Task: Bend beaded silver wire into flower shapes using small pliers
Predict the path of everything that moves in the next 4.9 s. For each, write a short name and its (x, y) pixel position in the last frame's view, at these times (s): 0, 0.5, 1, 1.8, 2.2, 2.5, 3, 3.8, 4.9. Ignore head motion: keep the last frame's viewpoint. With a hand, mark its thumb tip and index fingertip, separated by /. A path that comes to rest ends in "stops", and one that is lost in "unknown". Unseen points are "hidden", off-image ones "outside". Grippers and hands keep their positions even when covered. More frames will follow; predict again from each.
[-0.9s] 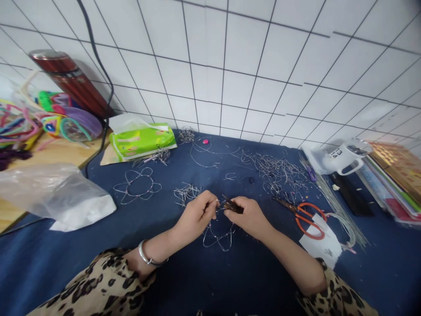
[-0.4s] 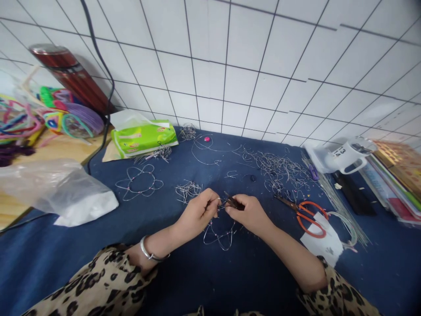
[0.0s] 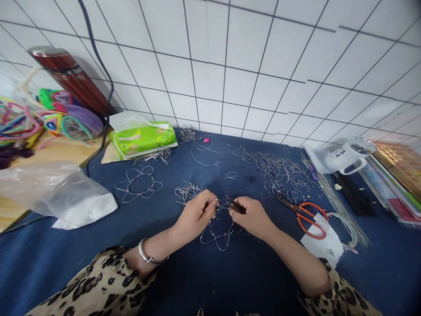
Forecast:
beaded silver wire flower: (219, 226) (220, 226) (221, 227) (225, 229) (225, 228) (224, 228) (221, 221) (221, 219) (215, 216)
small pliers with yellow handles: (239, 209) (237, 209) (238, 209) (240, 208) (239, 207) (240, 207) (241, 207) (246, 204) (263, 207)
left hand: (215, 202)/(216, 207) (217, 205)/(216, 210) (222, 205)/(221, 212) (222, 201)/(220, 208) (223, 204)/(223, 205) (223, 205)/(225, 208) (215, 196)/(216, 202) (212, 195)/(214, 200) (203, 193)/(207, 197)
right hand: (233, 211)/(237, 216) (231, 211)/(239, 216) (231, 211)/(239, 217) (233, 209)/(238, 215) (233, 209)/(237, 215) (233, 209)/(234, 214) (233, 208)/(234, 212) (236, 201)/(232, 201) (257, 205)/(255, 199)

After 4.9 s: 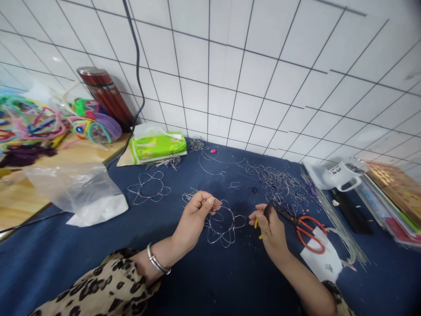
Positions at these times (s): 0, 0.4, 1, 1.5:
small pliers with yellow handles: (265, 216) (258, 230) (239, 213) (237, 210)
right hand: (260, 214)/(258, 208) (250, 231)/(247, 220) (235, 218)/(240, 210) (231, 216)/(238, 209)

